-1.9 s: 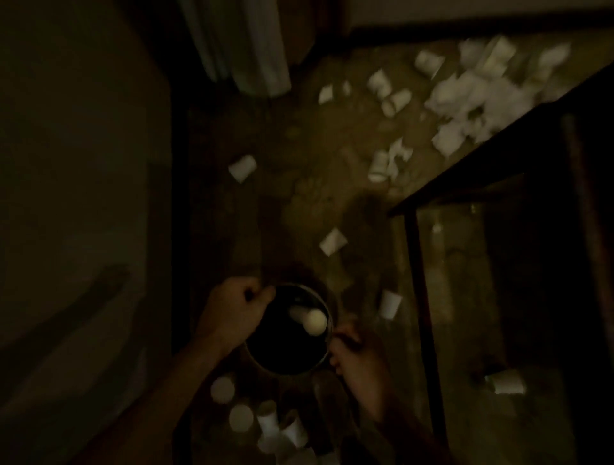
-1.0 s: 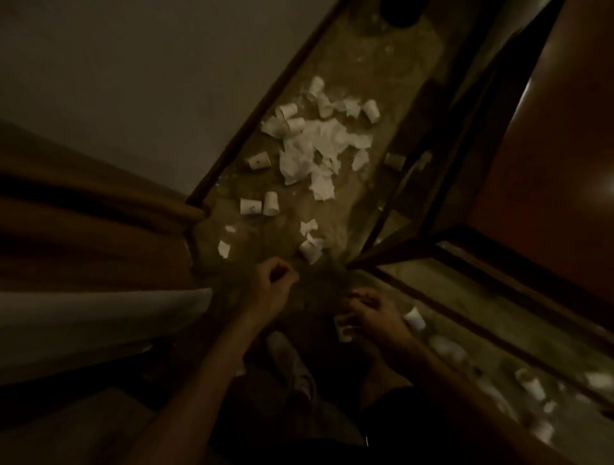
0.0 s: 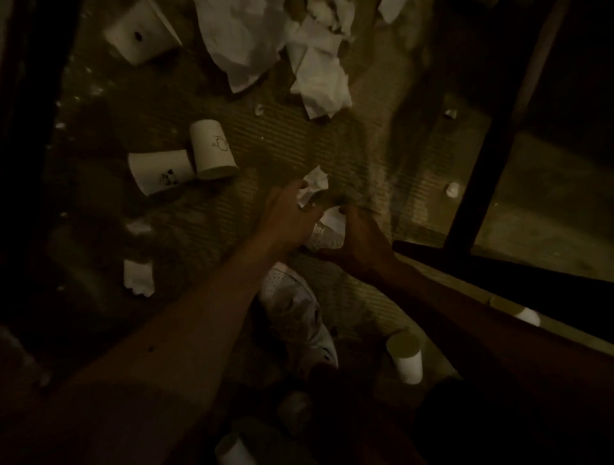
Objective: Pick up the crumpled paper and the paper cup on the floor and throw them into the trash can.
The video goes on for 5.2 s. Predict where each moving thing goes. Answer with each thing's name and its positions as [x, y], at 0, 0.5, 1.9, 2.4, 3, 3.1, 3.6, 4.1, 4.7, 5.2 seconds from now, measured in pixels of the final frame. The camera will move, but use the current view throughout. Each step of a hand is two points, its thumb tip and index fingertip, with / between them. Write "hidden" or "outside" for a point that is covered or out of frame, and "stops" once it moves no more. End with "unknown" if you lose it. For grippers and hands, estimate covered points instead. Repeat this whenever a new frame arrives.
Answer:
paper cup with dense doodle print: [324, 238] [329, 215] hidden hidden hidden hidden hidden hidden hidden hidden
crumpled white tissue wad: [313, 185] [300, 195] hidden hidden hidden hidden hidden hidden hidden hidden
left hand: [326, 202]/[307, 181] [288, 195]/[292, 189] unknown
right hand: [309, 252]/[336, 211] [314, 223]/[332, 203] unknown

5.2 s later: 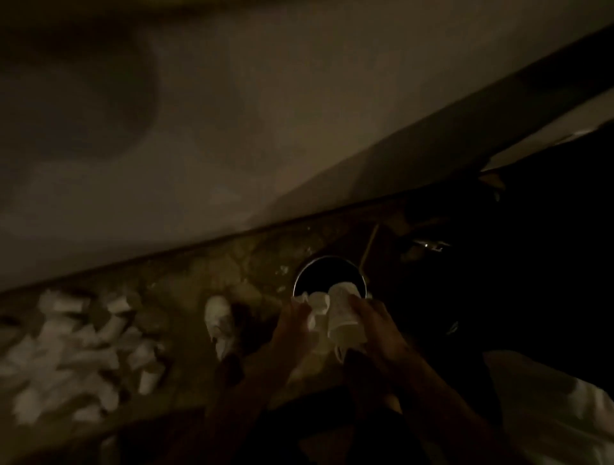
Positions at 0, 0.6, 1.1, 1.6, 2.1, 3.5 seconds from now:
paper cup with dense doodle print: [345, 314] [336, 303] [311, 308] hidden hidden hidden
crumpled white tissue wad: [294, 327] [313, 300] [292, 313] hidden hidden hidden
paper cup with blue cartoon animal: hidden hidden hidden hidden outside [167, 423]
right hand: [346, 297]/[350, 303] [335, 285]/[336, 295] [308, 320]/[311, 317] outside [111, 436]/[109, 431] [160, 388]/[148, 379]

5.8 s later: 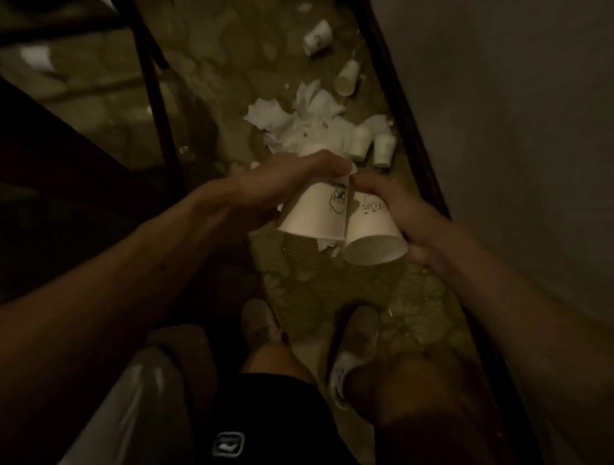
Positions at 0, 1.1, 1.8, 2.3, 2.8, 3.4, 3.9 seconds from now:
paper cup with blue cartoon animal: [318, 204] hidden outside outside outside hidden hidden
paper cup with cartoon face: [372, 228] hidden outside outside outside hidden hidden

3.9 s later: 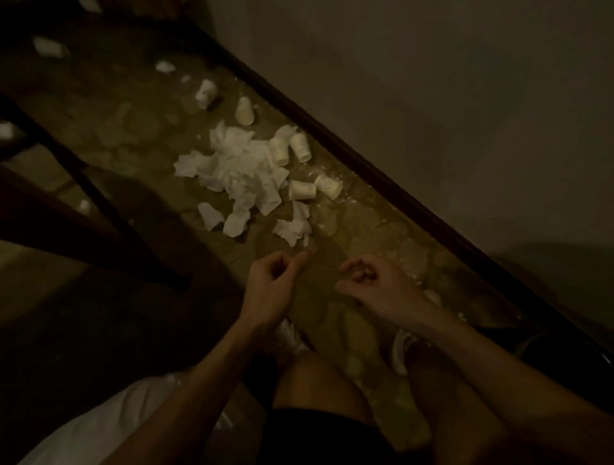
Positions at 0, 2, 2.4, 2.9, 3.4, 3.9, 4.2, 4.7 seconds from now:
smiley-face paper cup: [302, 190] [302, 190] [307, 183] [307, 187] [300, 191] [275, 205] [260, 218] [251, 211]
smiley-face paper cup: [328, 187] [328, 187] [328, 187] [323, 181] [320, 189] [305, 198] [278, 201] [268, 194]
twisted white tissue: [294, 227] [311, 207] [318, 197] hidden hidden hidden [286, 213] [290, 210]
right hand: [332, 287]/[338, 275] [304, 200]/[305, 192] [320, 188]/[318, 186] [322, 176]/[328, 172] [311, 193]/[321, 176] [299, 203]/[304, 191] [273, 207]/[279, 194] [261, 201]/[262, 181]

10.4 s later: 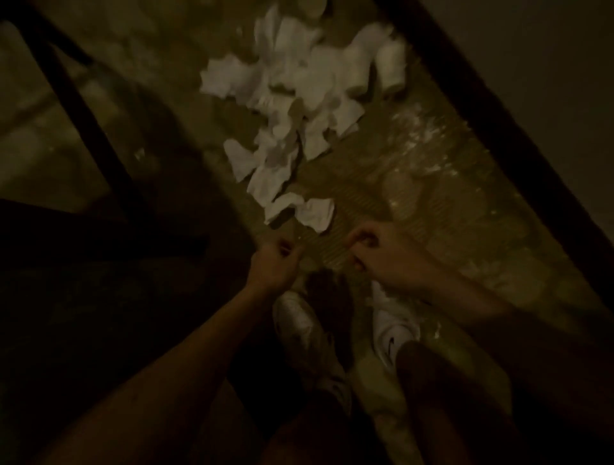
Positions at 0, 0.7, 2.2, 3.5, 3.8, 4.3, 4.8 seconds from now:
smiley-face paper cup: [286, 110] [286, 110] [286, 110] [286, 110] [286, 110] [281, 111] [316, 134]
small crumpled white tissue: [305, 211] [309, 214] [301, 189] [314, 148] [297, 78] [299, 112] [348, 152]
long crumpled white tissue: [270, 175] [270, 175] [289, 166] [280, 151] [276, 161] [275, 150] [280, 188]
small flat white tissue piece: [239, 159] [239, 159] [250, 149] hidden [257, 131] hidden hidden
left hand: [303, 241]/[300, 244] [314, 210]/[297, 197] [284, 155]/[254, 142] [265, 139]/[273, 158] [267, 118]/[263, 128] [268, 95]/[278, 108] [312, 100]/[309, 129]
right hand: [348, 241]/[340, 241] [305, 198]/[295, 199] [297, 175]/[297, 179] [323, 133]/[316, 143] [286, 57]/[299, 81] [275, 100]/[285, 106] [315, 118]/[318, 125]

